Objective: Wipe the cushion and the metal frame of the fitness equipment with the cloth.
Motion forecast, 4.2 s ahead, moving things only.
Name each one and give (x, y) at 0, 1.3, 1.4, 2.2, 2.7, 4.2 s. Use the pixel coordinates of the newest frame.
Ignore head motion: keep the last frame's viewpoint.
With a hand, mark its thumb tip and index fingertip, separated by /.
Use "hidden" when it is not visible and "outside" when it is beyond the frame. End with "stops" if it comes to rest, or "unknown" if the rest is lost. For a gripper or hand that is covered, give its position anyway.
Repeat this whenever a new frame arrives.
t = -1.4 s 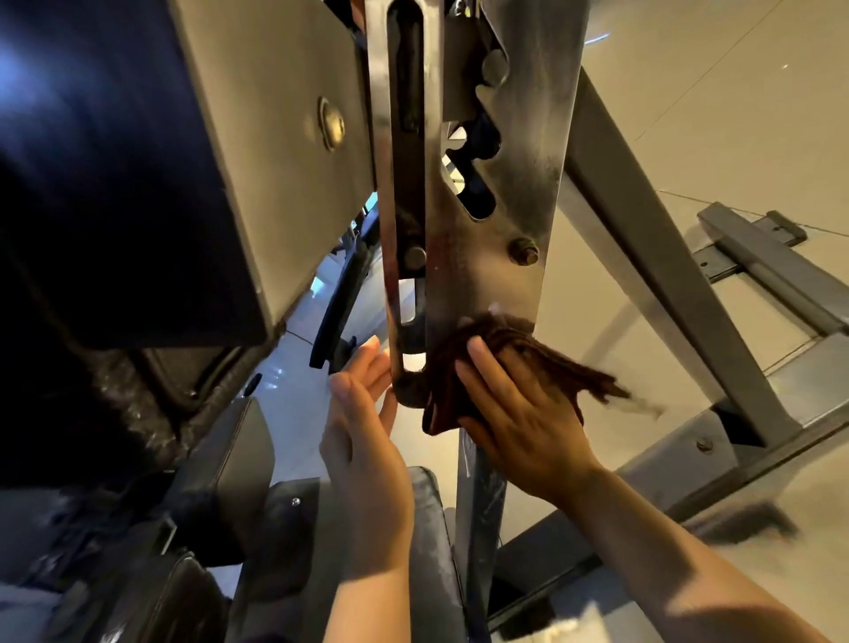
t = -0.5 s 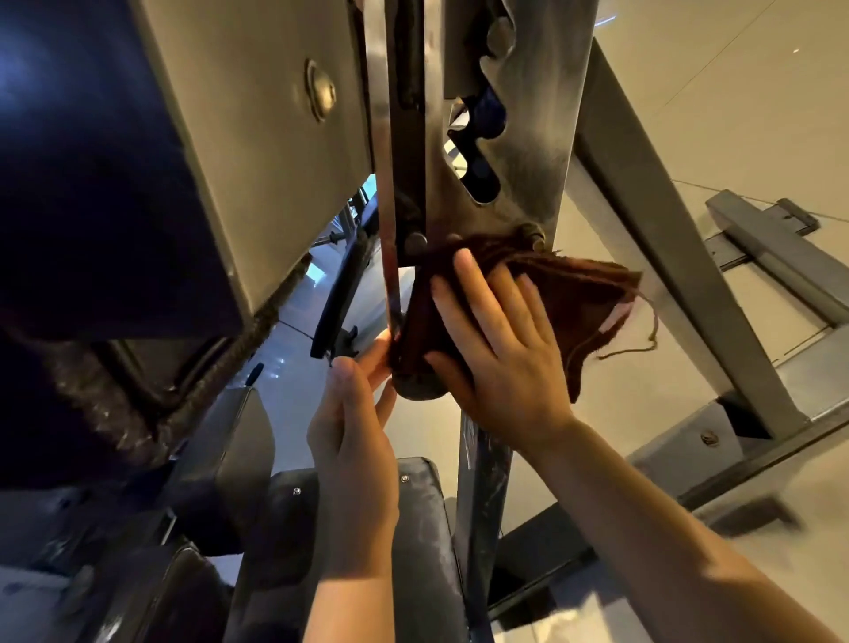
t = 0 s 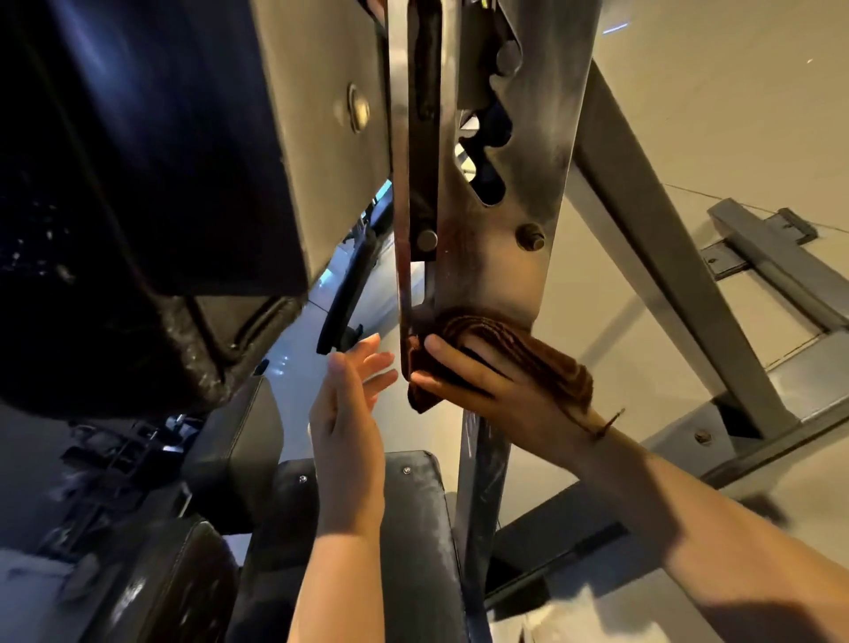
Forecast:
dark red-brown cloth: (497, 355) (523, 369) (506, 388) (522, 370) (530, 342) (510, 398)
left hand: (334, 361)/(378, 334) (379, 359)/(413, 343) (378, 366)/(406, 345) (371, 367)/(402, 349) (370, 358)/(402, 348) (471, 421)/(435, 389)
right hand: (499, 363)/(430, 350) (484, 406)/(461, 359) (494, 431)/(469, 382) (528, 384)/(534, 345) (484, 351)/(472, 310) (493, 405)/(507, 366)

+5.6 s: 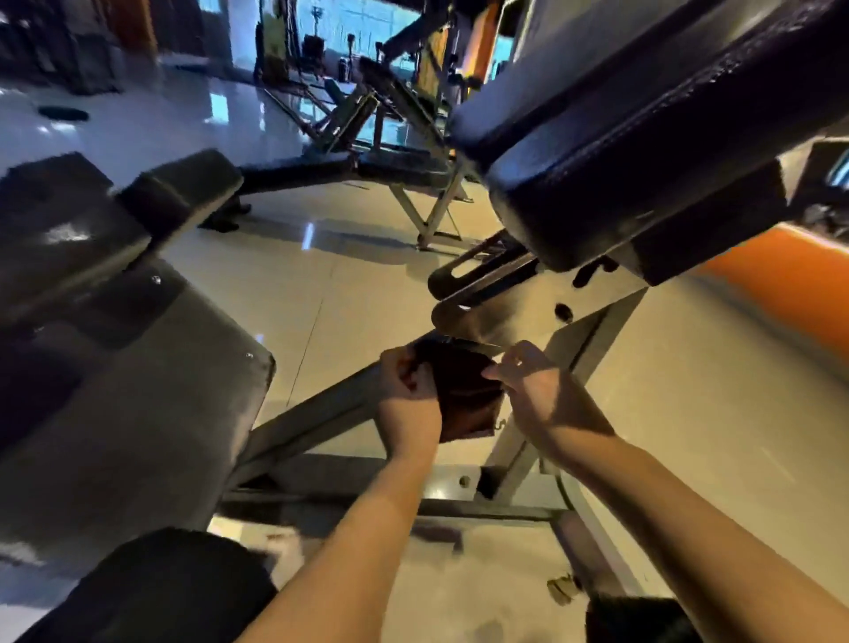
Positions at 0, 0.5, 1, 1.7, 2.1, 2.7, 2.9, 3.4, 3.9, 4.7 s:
dark red-brown cloth: (460, 387) (431, 370) (372, 398) (364, 398) (413, 377) (375, 394) (416, 376) (325, 416) (383, 388) (343, 409)
left hand: (424, 362)/(417, 355) (469, 350)/(449, 341) (400, 394)/(376, 390) (399, 389)/(369, 390) (460, 365)/(441, 336) (420, 386)/(394, 361) (468, 356)/(440, 334) (371, 406)/(346, 383) (423, 375)/(407, 346) (386, 399)/(371, 369)
right hand: (499, 371)/(480, 368) (508, 319)/(503, 290) (506, 343)/(499, 272) (514, 347)/(495, 271) (501, 344)/(490, 266) (519, 365)/(498, 300) (507, 365)/(494, 299) (489, 417)/(460, 361) (480, 399)/(455, 349) (394, 360)/(403, 334)

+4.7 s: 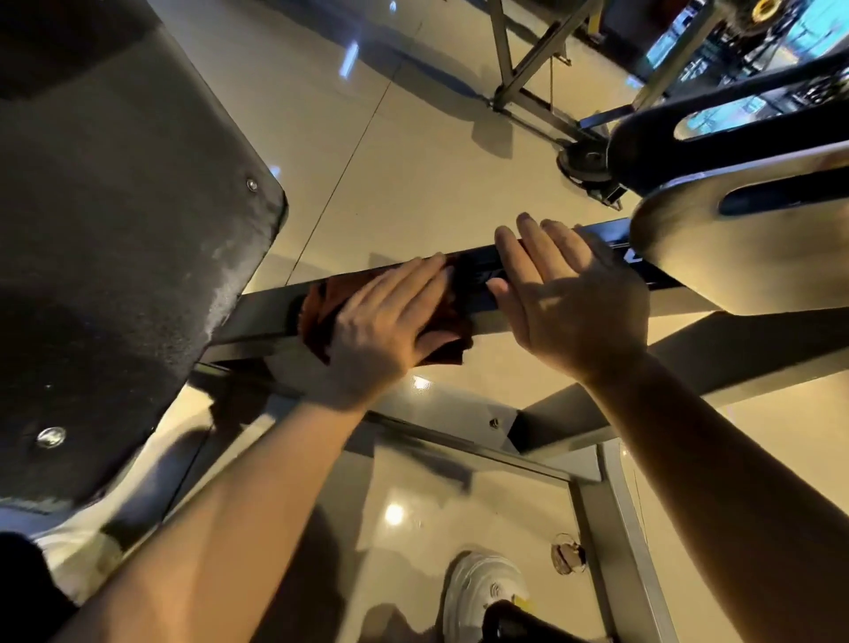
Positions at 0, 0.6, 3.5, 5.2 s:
dark red-brown cloth: (382, 314) (410, 314) hidden hidden
left hand: (455, 320)/(441, 264) (495, 307)/(480, 254) unknown

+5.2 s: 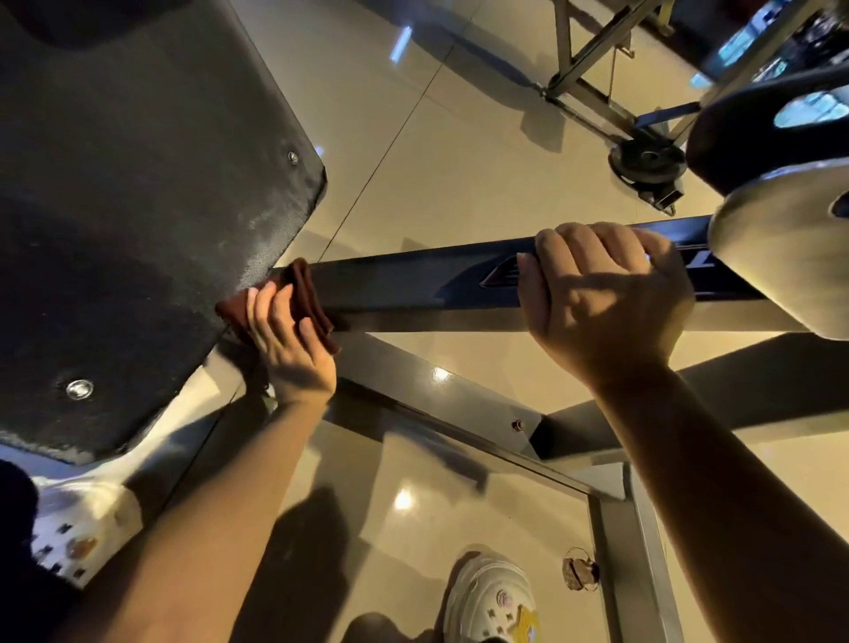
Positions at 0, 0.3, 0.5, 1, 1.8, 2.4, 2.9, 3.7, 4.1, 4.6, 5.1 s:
dark red-brown cloth: hidden hidden hidden (293, 300) (354, 296) (546, 287) (345, 294) hidden hidden hidden hidden

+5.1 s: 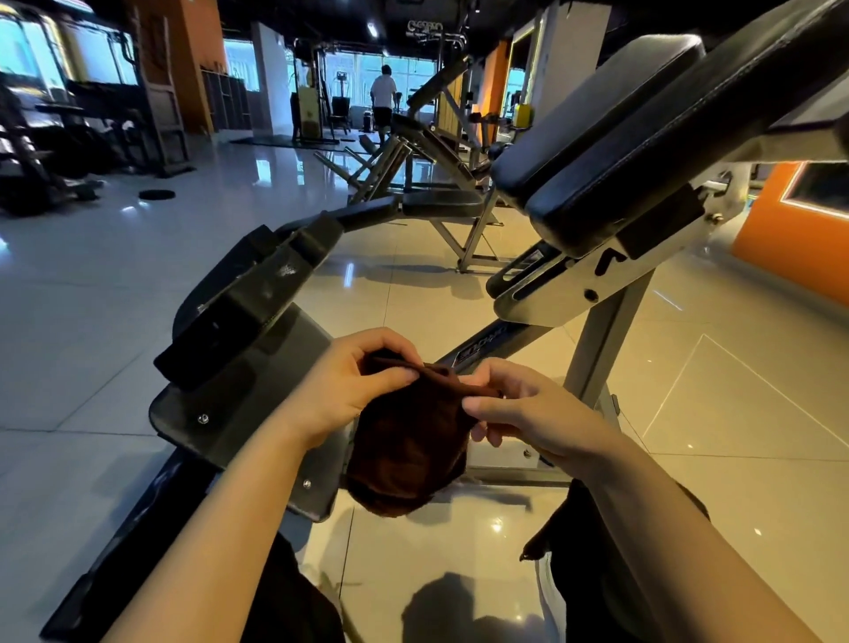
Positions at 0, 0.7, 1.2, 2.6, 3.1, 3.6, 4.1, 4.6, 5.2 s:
dark red-brown cloth: (409, 437) (421, 509) (435, 530) (429, 484) (333, 483) (300, 450) (279, 426) (292, 408) (333, 415)
left hand: (412, 373)/(423, 364) (432, 478)/(443, 482) (447, 499)/(454, 501) (423, 483)/(406, 471) (321, 479)/(302, 471) (262, 468)/(282, 451) (232, 420)/(227, 408) (225, 430)/(226, 417) (230, 443)/(237, 420)
right hand: (458, 402)/(460, 403) (466, 509)/(443, 501) (473, 516)/(466, 510) (468, 446)/(459, 433) (376, 451)/(372, 445) (290, 461)/(295, 428) (244, 416)/(261, 394) (260, 390)/(277, 375) (316, 395)/(332, 387)

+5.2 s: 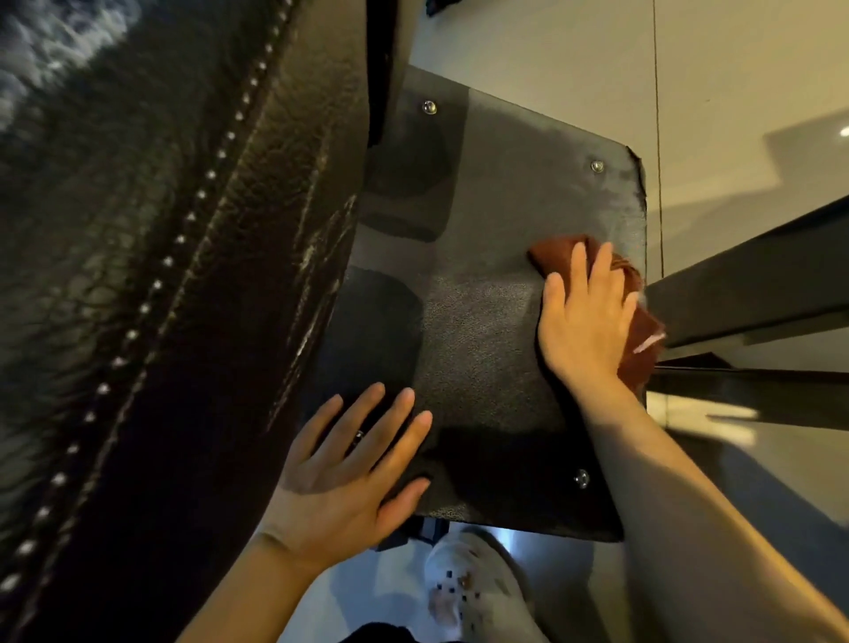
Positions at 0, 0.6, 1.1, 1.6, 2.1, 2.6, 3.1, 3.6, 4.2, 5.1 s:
dark red-brown cloth: (597, 308) (603, 342) (557, 392) (597, 437) (609, 313) (553, 406) (524, 443) (609, 269) (614, 408) (568, 317)
left hand: (417, 461)/(417, 405) (409, 456)/(415, 403) (405, 452)/(414, 403) stops
right hand: (551, 278)/(581, 244) (553, 328)/(568, 285) (504, 380)/(512, 328) (561, 447)/(581, 396) (564, 298)/(581, 259) (491, 390)/(505, 339) (457, 450)/(472, 395) (570, 263)/(585, 225) (571, 400)/(590, 354) (506, 273)/(536, 234)

